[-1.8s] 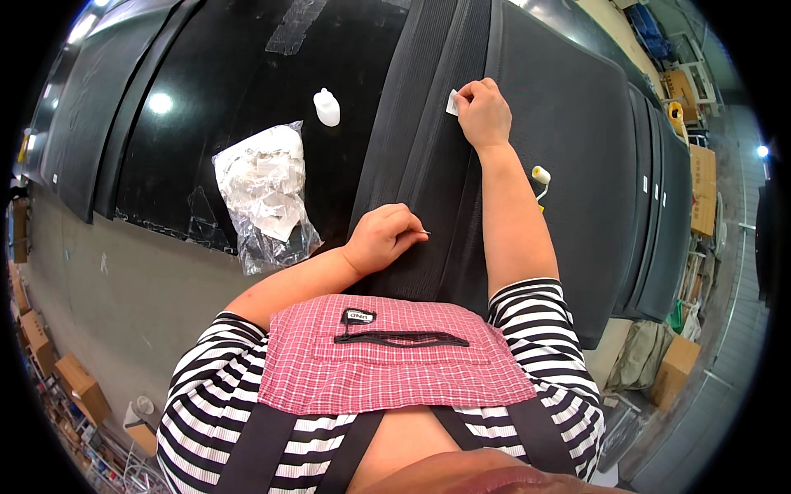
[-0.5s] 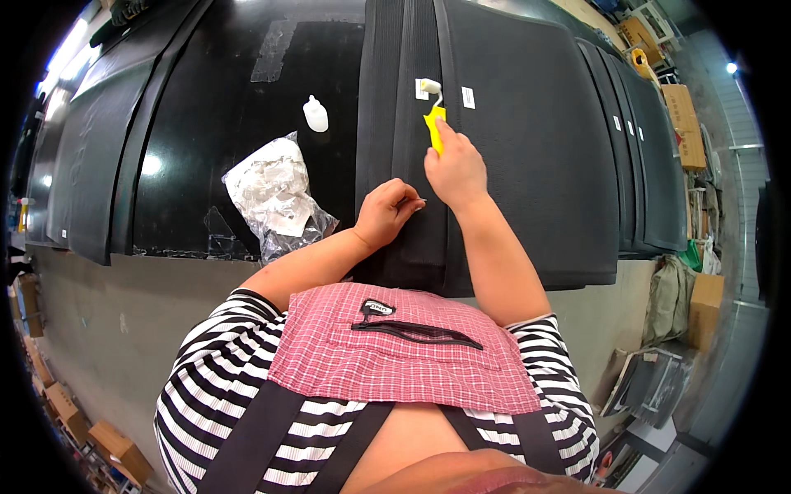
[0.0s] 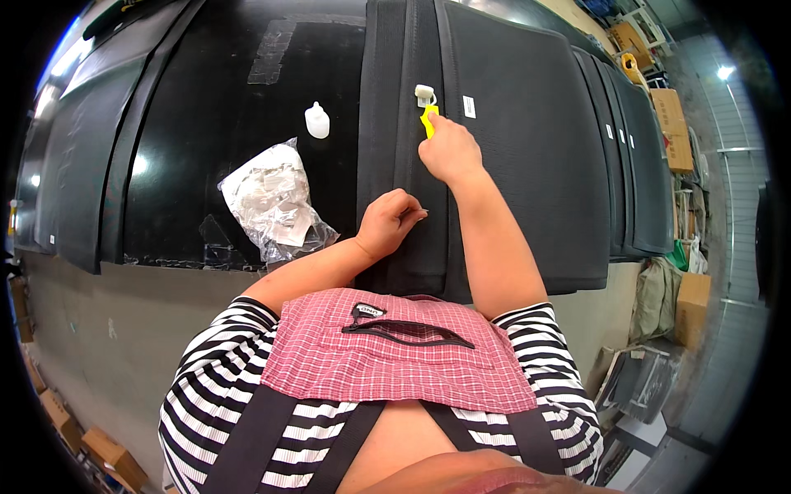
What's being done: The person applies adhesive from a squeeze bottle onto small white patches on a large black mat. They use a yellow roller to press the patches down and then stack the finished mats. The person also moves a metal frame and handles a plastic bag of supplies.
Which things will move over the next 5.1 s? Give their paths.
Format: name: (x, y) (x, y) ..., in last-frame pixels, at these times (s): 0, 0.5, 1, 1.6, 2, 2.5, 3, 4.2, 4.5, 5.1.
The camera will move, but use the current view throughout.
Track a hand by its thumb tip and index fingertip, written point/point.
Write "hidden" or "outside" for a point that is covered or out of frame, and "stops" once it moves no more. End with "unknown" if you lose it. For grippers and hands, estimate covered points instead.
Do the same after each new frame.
yellow-handled roller: (430, 117) (445, 104) (434, 117) (434, 131) (434, 137) (433, 128) (434, 132) (434, 128) (442, 141) (437, 122)
small white label: (424, 211) (426, 212) (425, 211) (425, 212) (425, 211) (425, 211) (422, 113) (415, 88) (414, 86) (424, 180)
left hand: (422, 213)/(414, 211) (425, 215)/(415, 211) (425, 214)/(416, 210) (424, 215)/(415, 211) (424, 215)/(415, 211) (424, 215)/(415, 211) (421, 103)/(416, 108) (420, 78)/(416, 81) (419, 77)/(417, 80) (421, 162)/(418, 165)
right hand: (431, 140)/(434, 118) (451, 125)/(451, 101) (440, 141)/(440, 116) (434, 160)/(439, 131) (436, 167)/(441, 137) (435, 156)/(440, 128) (430, 165)/(438, 134) (431, 162)/(436, 130) (443, 169)/(449, 137) (439, 150)/(441, 122)

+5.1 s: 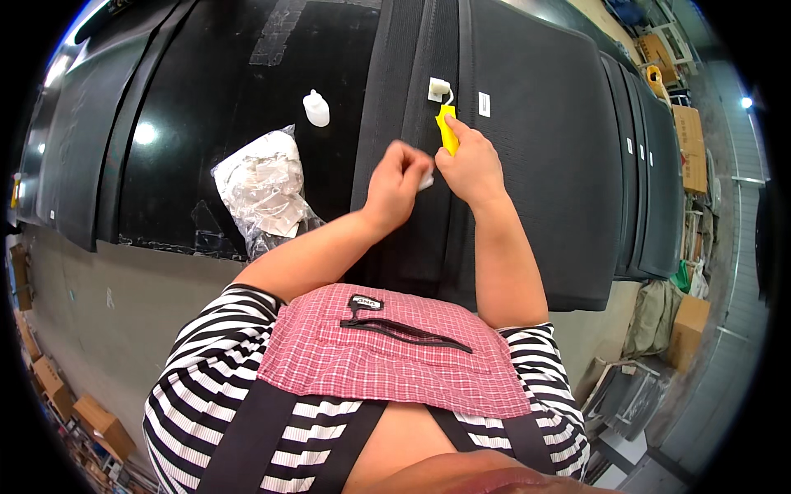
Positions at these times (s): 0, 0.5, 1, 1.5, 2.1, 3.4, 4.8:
yellow-handled roller: (446, 120) (447, 103) (446, 119) (448, 133) (483, 164) (344, 198) (326, 208)
white squeeze bottle: (316, 109) (316, 109) (316, 109) (316, 109) (316, 109) (316, 109) (393, 108)
small white label: (426, 180) (421, 215) (422, 217) (422, 215) (423, 213) (326, 211) (358, 236)
left hand: (425, 160)/(422, 163) (425, 204)/(422, 203) (423, 205)/(423, 204) (423, 204)/(422, 202) (426, 201)/(421, 200) (321, 200)/(319, 209) (354, 223)/(352, 236)
right hand: (447, 149)/(452, 118) (450, 125)/(454, 100) (449, 144)/(454, 118) (449, 165)/(456, 132) (468, 203)/(490, 168) (343, 226)/(350, 188) (404, 92)/(397, 84)

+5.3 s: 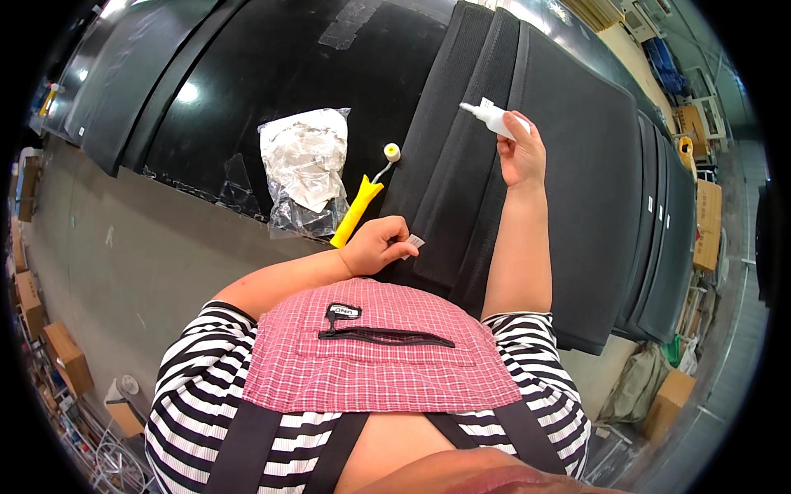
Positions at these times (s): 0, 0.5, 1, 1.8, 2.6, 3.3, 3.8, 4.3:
white squeeze bottle: (497, 120) (467, 86) (481, 86) (474, 88) (472, 97) (487, 96) (484, 97) (482, 101)
left hand: (418, 252)/(399, 245) (419, 266)/(402, 254) stops
right hand: (508, 113)/(509, 112) (463, 79)/(470, 85) (467, 81)/(476, 88) (464, 81)/(472, 88) (462, 90)/(470, 96) (477, 85)/(481, 93) (474, 87)/(480, 96) (473, 93)/(476, 98)

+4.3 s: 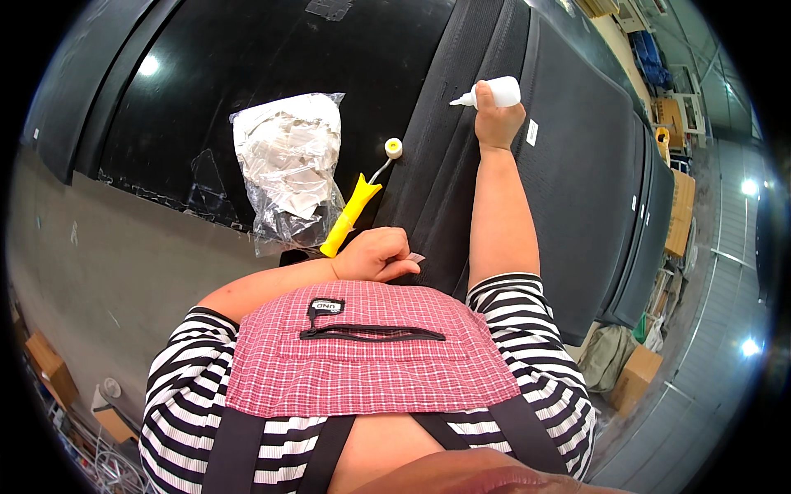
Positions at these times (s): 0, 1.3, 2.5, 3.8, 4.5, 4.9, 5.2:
white squeeze bottle: (492, 94) (489, 85) (491, 90) (373, 52) stops
small white label: (415, 258) (415, 258) (414, 258) hidden (425, 218) (449, 118) (446, 97)
left hand: (418, 274)/(398, 262) (418, 274)/(397, 262) (416, 273)/(398, 263) (424, 258)/(406, 249) (429, 203)/(411, 204) (431, 260)/(421, 248) (433, 260)/(424, 251)
right hand: (482, 83)/(483, 88) (475, 75)/(480, 82) (482, 79)/(482, 86) (422, 36)/(412, 51) (440, 200)/(436, 193) (458, 116)/(461, 118) (458, 91)/(460, 92)

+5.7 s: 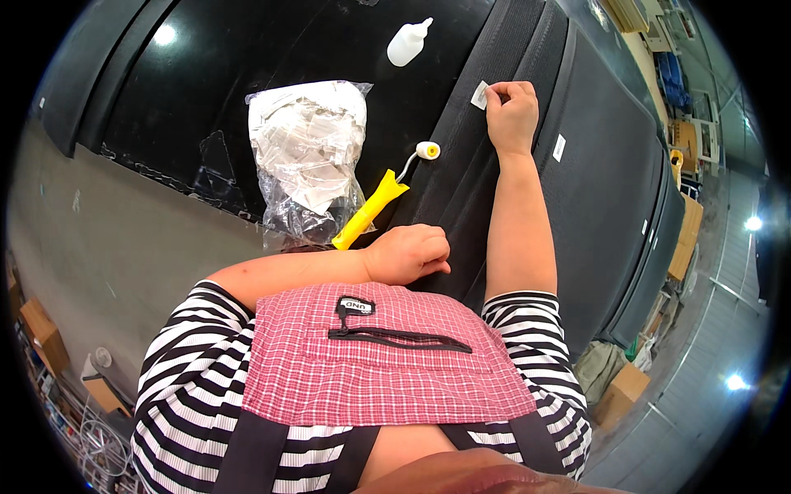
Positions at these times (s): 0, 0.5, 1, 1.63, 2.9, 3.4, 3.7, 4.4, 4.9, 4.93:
yellow-handled roller: (387, 193) (387, 193) (387, 193) (383, 179) (476, 127) (486, 112) (481, 127) (469, 144) (467, 150) (467, 150)
left hand: (445, 270)/(437, 259) (446, 271)/(436, 260) (446, 270)/(437, 258) (361, 205)/(367, 169) (338, 268)/(359, 252) stops
right hand: (490, 91)/(493, 93) (489, 89)/(492, 89) (502, 105)/(507, 94) (361, 203)/(370, 180) (464, 156)/(484, 129) (476, 141)/(494, 117) (471, 161)/(491, 129) (454, 178)/(475, 147) stops

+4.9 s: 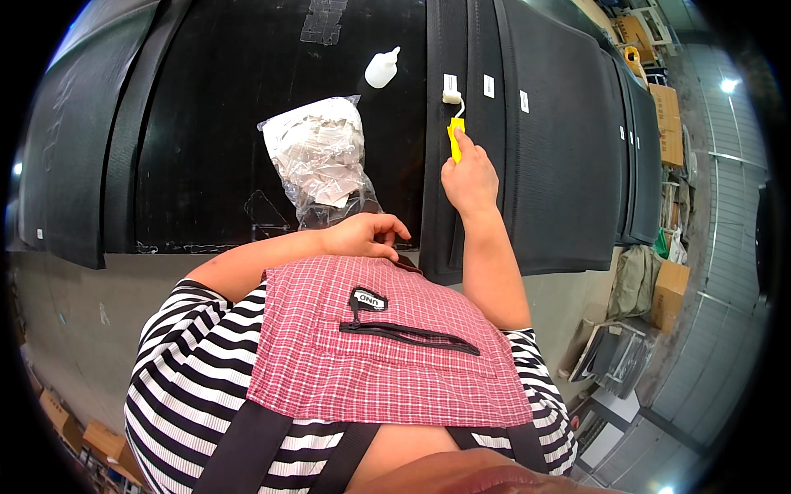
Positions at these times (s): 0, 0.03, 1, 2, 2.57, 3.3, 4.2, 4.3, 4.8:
yellow-handled roller: (457, 131) (458, 131) (457, 108) (461, 132) (458, 130) (405, 161) stops
left hand: (396, 259)/(406, 240) (395, 259)/(405, 240) (397, 259)/(406, 239) (397, 259)/(407, 238) (394, 257)/(405, 239) (358, 210)/(365, 198) (403, 249)/(409, 237) (418, 251)/(423, 236) (438, 218)/(403, 187)
right hand: (454, 159)/(461, 128) (454, 159)/(462, 129) (458, 132)/(462, 105) (464, 164)/(466, 131) (456, 160)/(463, 128) (397, 193)/(418, 162) (486, 225)/(497, 208) (518, 238)/(528, 226) (583, 272)/(575, 272)

